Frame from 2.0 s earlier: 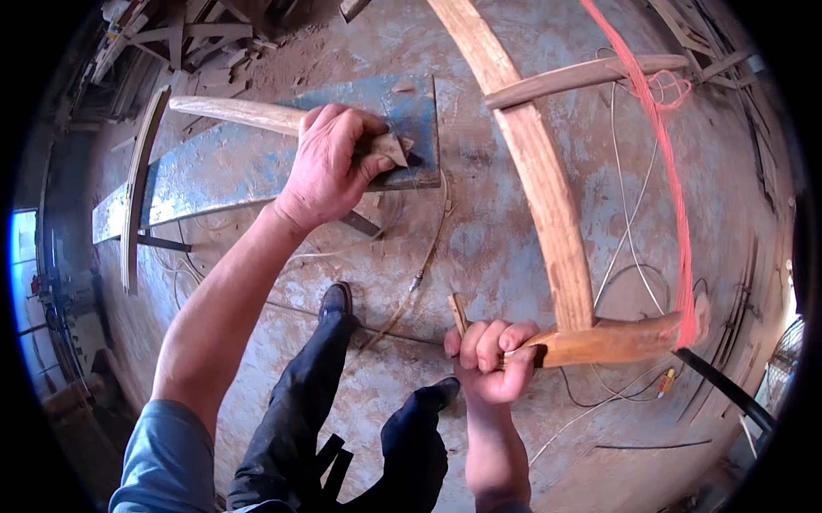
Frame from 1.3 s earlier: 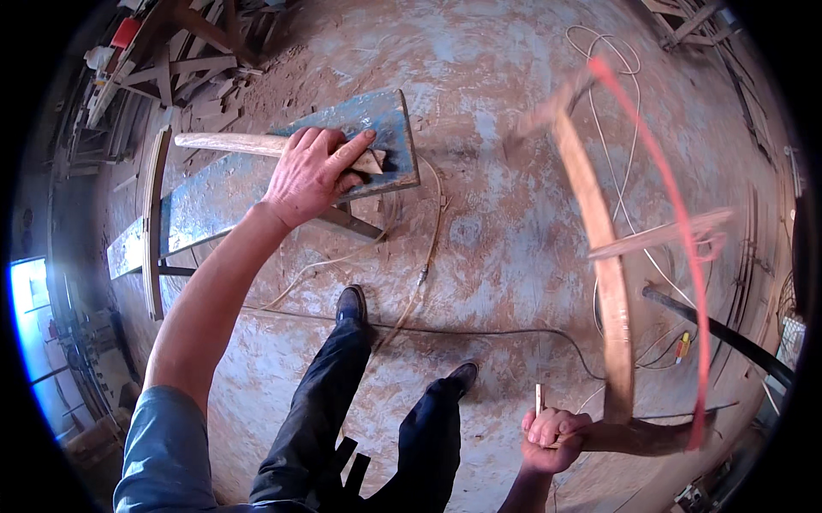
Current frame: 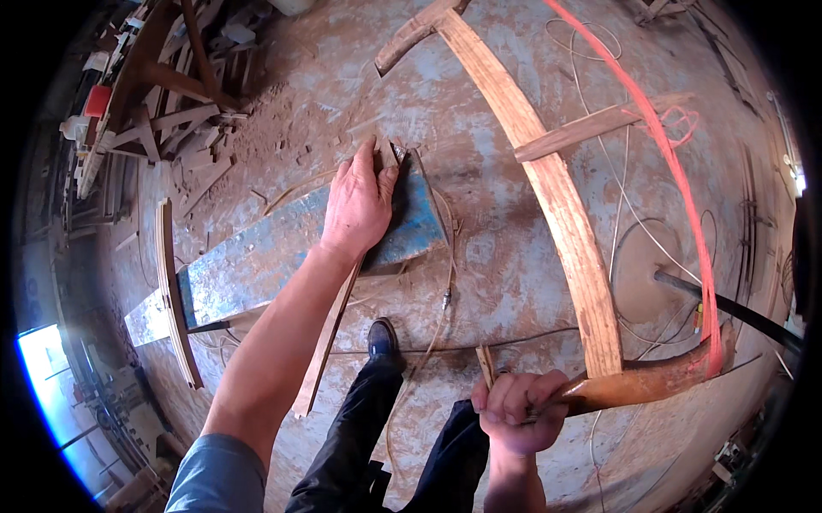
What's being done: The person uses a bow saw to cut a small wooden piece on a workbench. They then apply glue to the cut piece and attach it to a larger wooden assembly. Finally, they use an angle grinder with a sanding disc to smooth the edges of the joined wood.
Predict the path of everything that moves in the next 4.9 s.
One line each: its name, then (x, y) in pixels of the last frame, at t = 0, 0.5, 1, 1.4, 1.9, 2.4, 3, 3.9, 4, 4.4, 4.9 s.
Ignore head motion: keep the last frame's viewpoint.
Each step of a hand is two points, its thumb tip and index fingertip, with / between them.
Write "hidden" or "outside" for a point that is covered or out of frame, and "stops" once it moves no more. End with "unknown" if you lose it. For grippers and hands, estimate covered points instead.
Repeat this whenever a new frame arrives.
wooden bow saw with red cord: (550, 173) (522, 171) (519, 175) (506, 177) (493, 159) (498, 176) (523, 149) (488, 144) (490, 145) (489, 139) (591, 139)
left hand: (390, 169)/(374, 147) (387, 171)/(375, 139) (386, 172)/(375, 139) (383, 171)/(370, 141) (375, 171)/(365, 140) (373, 170)/(365, 137) (366, 164)/(353, 134) (367, 163)/(353, 135) (368, 163)/(353, 135) (367, 167)/(355, 134) (372, 166)/(349, 145)
right hand: (566, 400)/(535, 400) (551, 372)/(523, 373) (537, 364)/(522, 369) (528, 370)/(512, 373) (517, 355)/(504, 355) (519, 347)/(499, 355) (553, 346)/(523, 345) (522, 320)/(505, 326) (518, 320)/(505, 329) (504, 300)/(498, 310) (553, 278)/(539, 287)

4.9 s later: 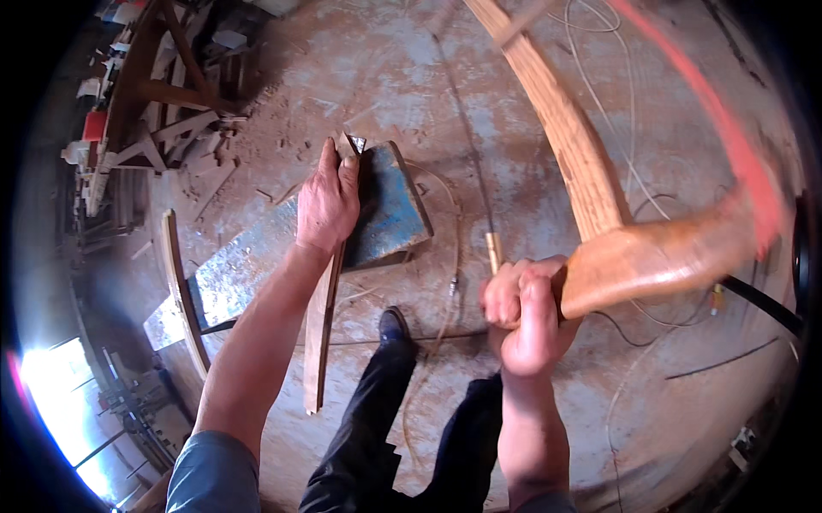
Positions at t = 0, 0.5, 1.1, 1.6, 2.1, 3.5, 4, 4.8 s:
wooden bow saw with red cord: (565, 115) (465, 268) (395, 283) (395, 283) hidden hidden hidden hidden
grooved wooden rail with mortise: (326, 272) (314, 267) (193, 365) (69, 235) hidden hidden hidden hidden
left hand: (353, 162)/(331, 142) (312, 194)/(297, 156) (199, 336)/(197, 310) (90, 207)/(100, 185) unknown
right hand: (531, 273)/(517, 282) (428, 296)/(443, 305) (383, 315)/(398, 315) (406, 154)/(425, 172) unknown

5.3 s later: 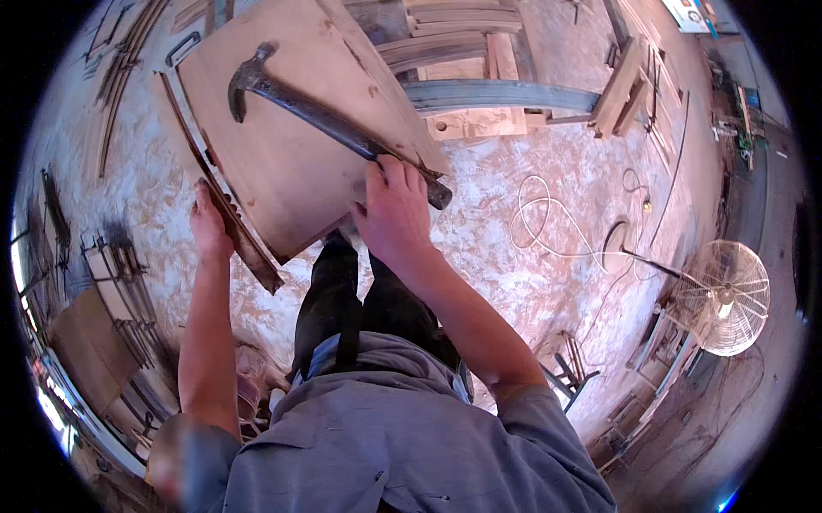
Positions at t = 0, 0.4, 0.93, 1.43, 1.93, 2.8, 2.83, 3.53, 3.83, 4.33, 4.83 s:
grooved wooden rail with mortise: (208, 186) (212, 166) (217, 178) (206, 198) (172, 359) outside outside outside stops
left hand: (200, 181)/(217, 190) (208, 177)/(230, 178) (211, 183)/(232, 189) (191, 200)/(221, 189) (161, 371)/(163, 347) outside outside outside outside outside outside
right hand: (360, 201)/(375, 162) (369, 155)/(377, 135) (384, 164)/(396, 135) (394, 164)/(401, 140) (319, 247)/(326, 242) (267, 467)/(266, 460) (271, 476)/(269, 469) (306, 504)/(305, 500) (310, 506)/(311, 503) (301, 509)/(302, 505) outside

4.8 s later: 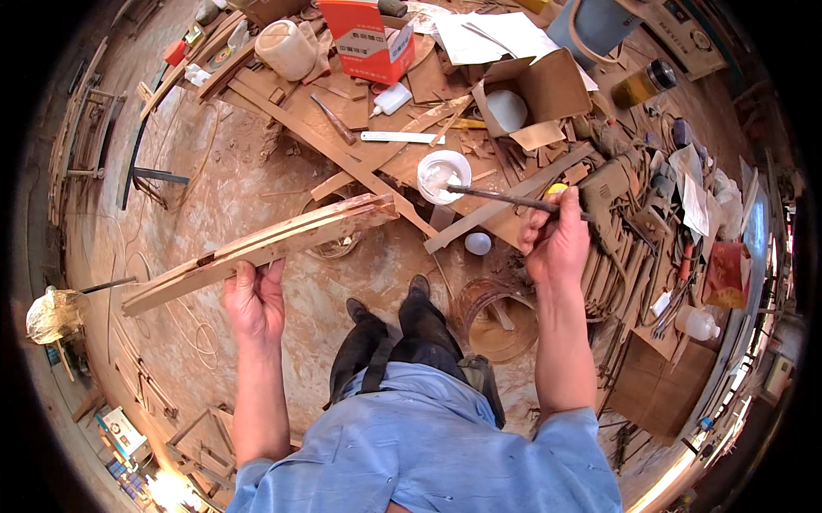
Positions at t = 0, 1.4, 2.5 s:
grooved wooden rail with mortise: (250, 253) (238, 262) (193, 268)
thin dark-handled glue brush: (511, 199) (468, 247) (348, 322)
left hand: (240, 264)/(239, 244) (223, 281)/(220, 258) (175, 260)/(182, 251)
right hand: (576, 188)/(551, 199) (539, 214)/(518, 225) (495, 244)/(466, 272)

